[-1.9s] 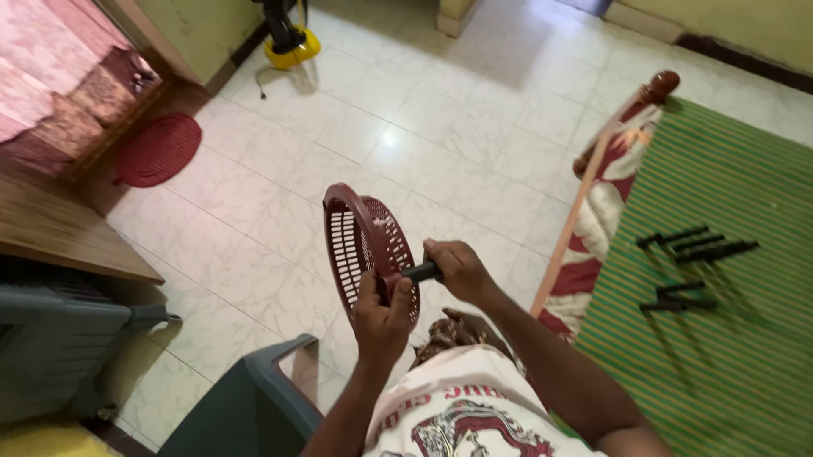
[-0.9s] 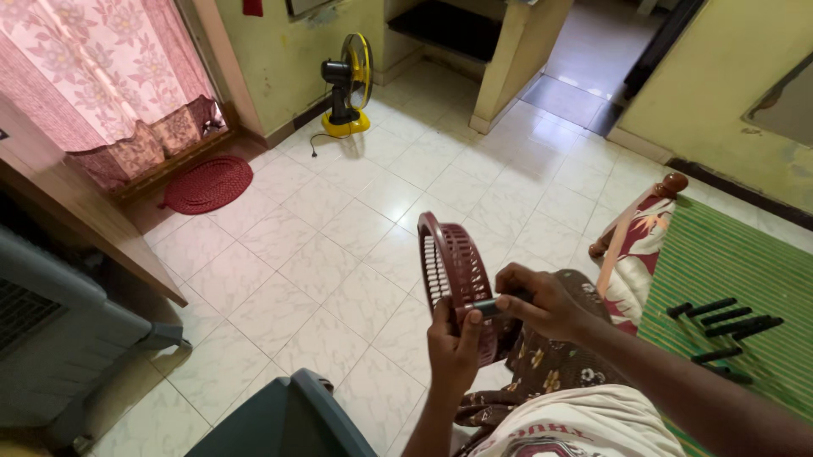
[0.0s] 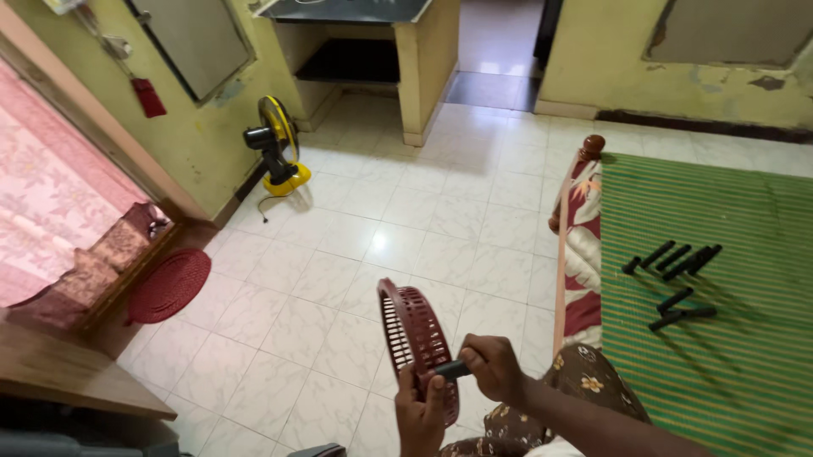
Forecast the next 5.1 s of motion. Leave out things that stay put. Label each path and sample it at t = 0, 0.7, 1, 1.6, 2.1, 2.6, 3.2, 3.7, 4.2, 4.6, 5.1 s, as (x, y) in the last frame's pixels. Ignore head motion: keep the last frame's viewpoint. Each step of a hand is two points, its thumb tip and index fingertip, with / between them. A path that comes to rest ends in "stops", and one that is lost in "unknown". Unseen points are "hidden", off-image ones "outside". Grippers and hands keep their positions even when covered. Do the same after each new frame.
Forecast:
maroon round plastic basket: (415, 340) (565, 353) (648, 412) outside outside outside outside (797, 234) outside outside outside
black plastic tube leg: (453, 369) (611, 383) (667, 406) outside outside outside outside outside outside outside outside
left hand: (438, 378)/(433, 367) (584, 389)/(567, 369) (654, 414)/(637, 404) outside outside outside outside/(802, 275) outside/(798, 254) outside outside outside
right hand: (466, 350)/(470, 362) (628, 384)/(604, 356) (681, 407)/(663, 381) outside outside outside outside outside outside outside outside

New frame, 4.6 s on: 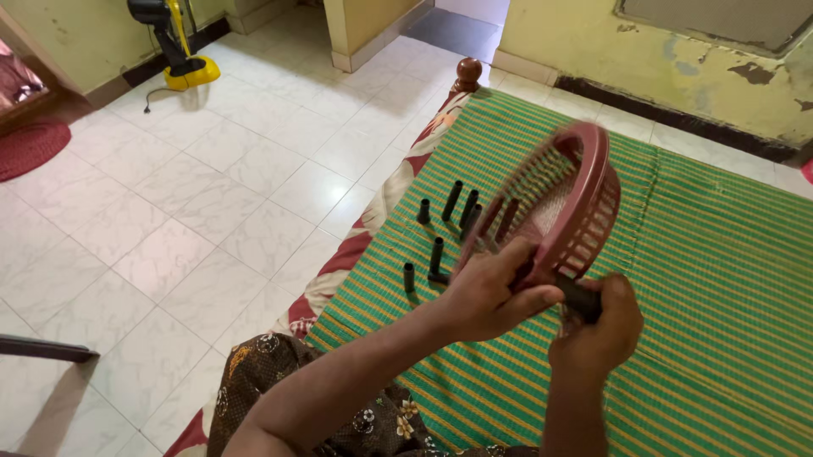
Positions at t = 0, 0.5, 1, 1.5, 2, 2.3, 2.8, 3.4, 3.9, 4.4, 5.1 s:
maroon round plastic basket: (546, 216) (513, 203) (499, 223) (503, 212) (480, 189) (497, 214) (486, 210) (482, 209) (489, 226) (476, 212) (490, 221)
black plastic tube leg: (578, 298) (546, 313) (544, 312) (532, 302) (522, 285) (539, 307) (522, 317) (538, 316) (534, 329) (517, 314) (543, 331)
left hand: (558, 304)/(539, 266) (531, 318)/(512, 275) (534, 301)/(508, 277) (513, 286)/(487, 269) (501, 285)/(472, 265) (520, 319)/(495, 286) (514, 322)/(484, 295) (520, 335)/(493, 302) (515, 340)/(486, 307) (499, 321)/(470, 291) (526, 346)/(498, 309)
right hand: (633, 284)/(591, 292) (582, 287)/(558, 289) (536, 316)/(544, 292) (547, 308)/(547, 290) (530, 301)/(530, 290) (560, 293)/(555, 286) (533, 304)/(513, 292) (565, 295)/(529, 288) (558, 321)/(535, 304) (524, 327)/(519, 302) (560, 329)/(537, 300)

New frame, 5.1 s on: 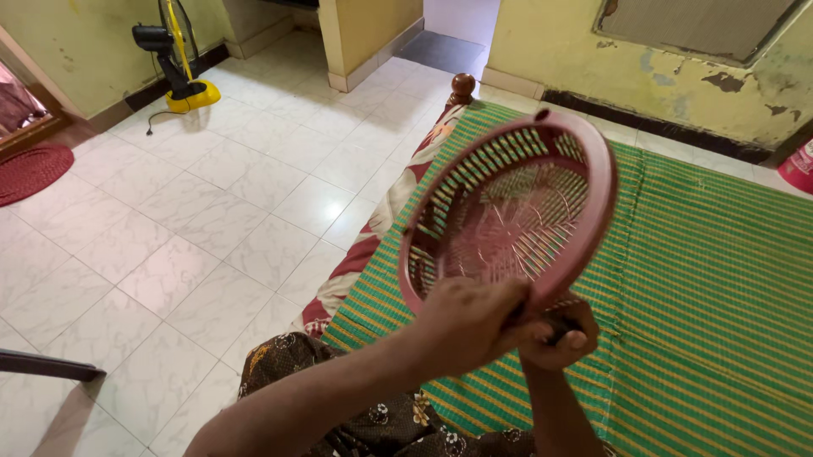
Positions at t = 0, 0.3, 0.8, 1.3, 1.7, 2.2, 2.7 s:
maroon round plastic basket: (508, 218) (503, 196) (492, 197) (491, 198) (474, 196) (426, 209) (424, 215)
black plastic tube leg: (558, 328) (547, 313) (554, 317) (525, 297) (496, 275) (317, 257) (326, 262)
left hand: (546, 332)/(518, 299) (545, 316)/(512, 284) (552, 338)/(522, 303) (556, 345)/(524, 310) (447, 253)/(445, 241) (292, 239)/(347, 227) (286, 263)/(328, 224)
right hand: (574, 324)/(550, 299) (571, 284)/(544, 289) (564, 285)/(539, 286) (573, 301)/(555, 309) (603, 296)/(546, 280) (563, 240)/(541, 218) (532, 283)/(519, 232)

